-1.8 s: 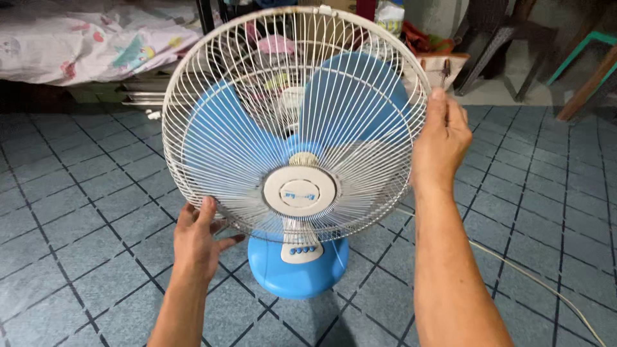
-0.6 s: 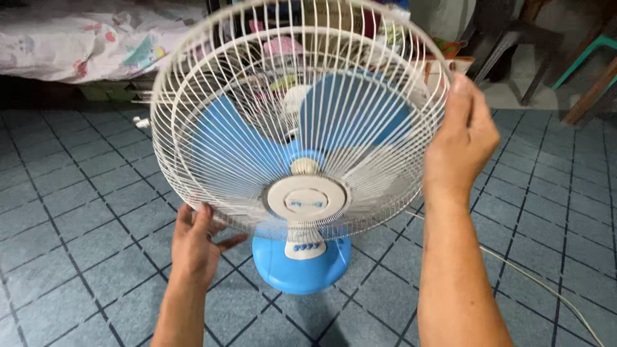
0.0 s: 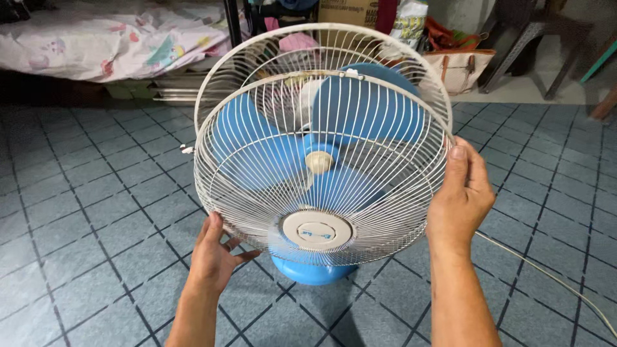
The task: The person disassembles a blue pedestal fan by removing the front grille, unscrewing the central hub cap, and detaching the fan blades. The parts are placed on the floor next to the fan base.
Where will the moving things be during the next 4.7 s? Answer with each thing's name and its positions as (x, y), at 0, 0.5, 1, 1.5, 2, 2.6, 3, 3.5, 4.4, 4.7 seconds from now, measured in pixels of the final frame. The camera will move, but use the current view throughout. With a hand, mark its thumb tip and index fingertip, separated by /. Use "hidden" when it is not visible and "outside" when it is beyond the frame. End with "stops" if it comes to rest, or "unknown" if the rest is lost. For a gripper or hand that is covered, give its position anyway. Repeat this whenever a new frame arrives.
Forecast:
white wire front fan grille: (319, 198) (313, 216) (263, 246) (184, 279) (154, 284) (150, 277) (148, 274) (153, 279) stops
left hand: (214, 213)/(224, 209) (190, 217)/(224, 218) (114, 239)/(175, 229) (3, 277)/(56, 263) (35, 331)/(39, 316) (48, 344)/(27, 336) outside/(33, 345) (96, 339)/(84, 327) (210, 264)/(203, 253) (273, 225)/(263, 213)
right hand: (458, 151)/(454, 140) (436, 175)/(437, 161) (376, 226)/(381, 206) (296, 244)/(292, 226) (230, 250)/(235, 230) (216, 255)/(233, 225) (206, 270)/(214, 240) (201, 280)/(210, 251) (235, 271)/(245, 245) (279, 240)/(291, 217)

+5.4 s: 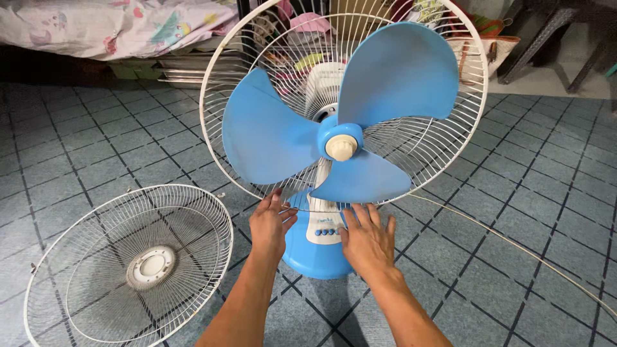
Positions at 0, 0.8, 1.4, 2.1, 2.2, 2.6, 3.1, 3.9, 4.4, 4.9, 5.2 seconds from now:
cream round hub cap: (340, 147) (340, 147) (340, 147) (338, 172) stops
left hand: (275, 196)/(281, 191) (264, 217)/(272, 211) (283, 214)/(283, 217) (302, 178)/(311, 175) (306, 177)/(316, 174) (316, 173)/(319, 175) (313, 175)/(316, 173) (310, 174)/(317, 172) (310, 179)/(323, 178) stops
right hand: (341, 231)/(347, 211) (340, 252)/(346, 238) (326, 202)/(350, 187) (323, 179)/(352, 172) (323, 179)/(351, 174) (330, 173)/(348, 176) (330, 174)/(350, 179) (328, 172)/(349, 173) (321, 173)/(349, 169) (338, 182)/(343, 169) (335, 180)/(344, 166)

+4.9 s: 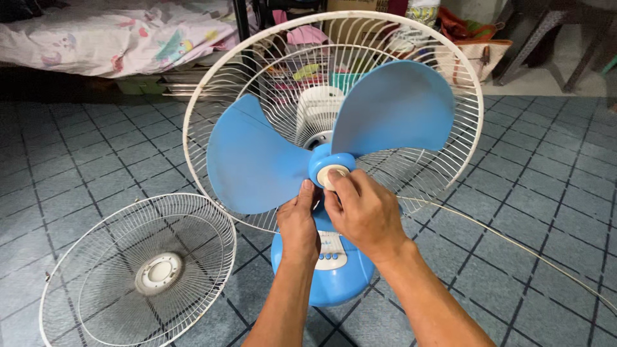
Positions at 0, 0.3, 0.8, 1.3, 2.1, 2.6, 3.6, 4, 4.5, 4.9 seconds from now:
right hand: (330, 187)/(334, 174) (328, 185)/(335, 172) (317, 185)/(340, 175) (328, 185)/(342, 178) (326, 189)/(340, 179) stops

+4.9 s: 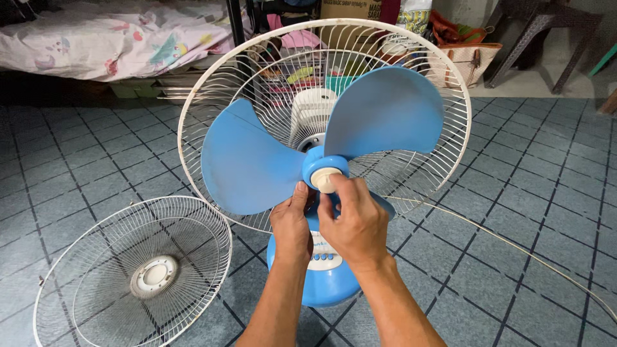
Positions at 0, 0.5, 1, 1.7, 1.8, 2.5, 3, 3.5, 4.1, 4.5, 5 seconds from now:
right hand: (320, 194)/(333, 179) (324, 194)/(333, 178) (318, 191)/(332, 177) (319, 198)/(334, 180) (322, 195)/(333, 179) (320, 198)/(335, 179) (323, 194)/(335, 179) (316, 191)/(335, 187) (318, 191)/(338, 189) (320, 189)/(339, 201) (317, 194)/(332, 179)

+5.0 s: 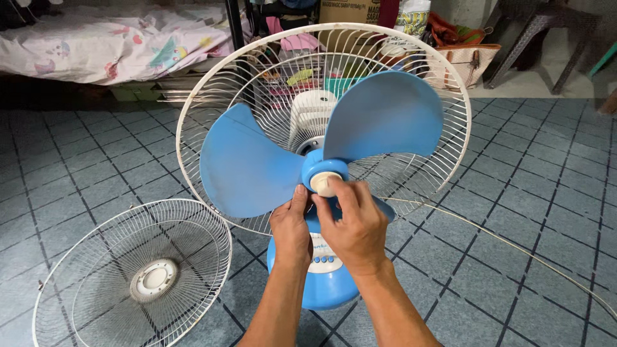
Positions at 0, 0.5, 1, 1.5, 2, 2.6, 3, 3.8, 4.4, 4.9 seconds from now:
cream round hub cap: (326, 184) (329, 195) (351, 252) (415, 282) (439, 291) (442, 295) (445, 303) stops
left hand: (299, 188)/(308, 187) (300, 189)/(307, 187) (320, 239)/(315, 229) (357, 287)/(353, 277) (359, 291)/(357, 282) (358, 285)/(355, 277) (353, 279)/(351, 271) (300, 211)/(301, 203) (303, 191)/(305, 192) (283, 170)/(309, 171)
right hand: (317, 195)/(331, 180) (322, 201)/(338, 200) (349, 262)/(354, 248) (415, 288)/(413, 273) (441, 297)/(441, 283) (441, 298)/(445, 285) (394, 266)/(401, 252) (333, 209)/(348, 196) (323, 188)/(336, 168) (319, 186)/(335, 169)

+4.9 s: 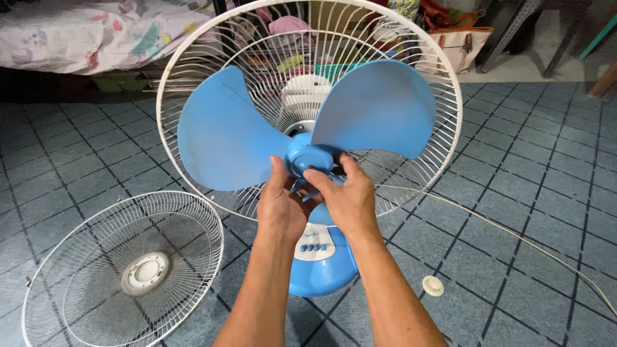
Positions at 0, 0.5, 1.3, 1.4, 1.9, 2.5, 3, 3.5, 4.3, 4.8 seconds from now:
blue three-blade fan propeller: (311, 160) (316, 161) (316, 160) (315, 160) (314, 160) (312, 160) (309, 160) (317, 162) (316, 161) (324, 154)
left hand: (271, 158)/(298, 159) (281, 160)/(296, 156) (288, 162)/(301, 159) (304, 167)/(306, 159) (320, 171)/(308, 160) (314, 170)/(301, 161) (310, 169)/(303, 162) (324, 201)/(319, 175) (284, 161)/(289, 143) (302, 148)/(306, 129)
right hand: (308, 173)/(325, 156) (313, 173)/(332, 154) (316, 173)/(326, 158) (320, 175)/(324, 157) (329, 153)/(329, 144) (333, 163)/(321, 149) (321, 170)/(320, 148) (300, 162)/(328, 157) (308, 184)/(333, 146) (302, 180)/(322, 119)

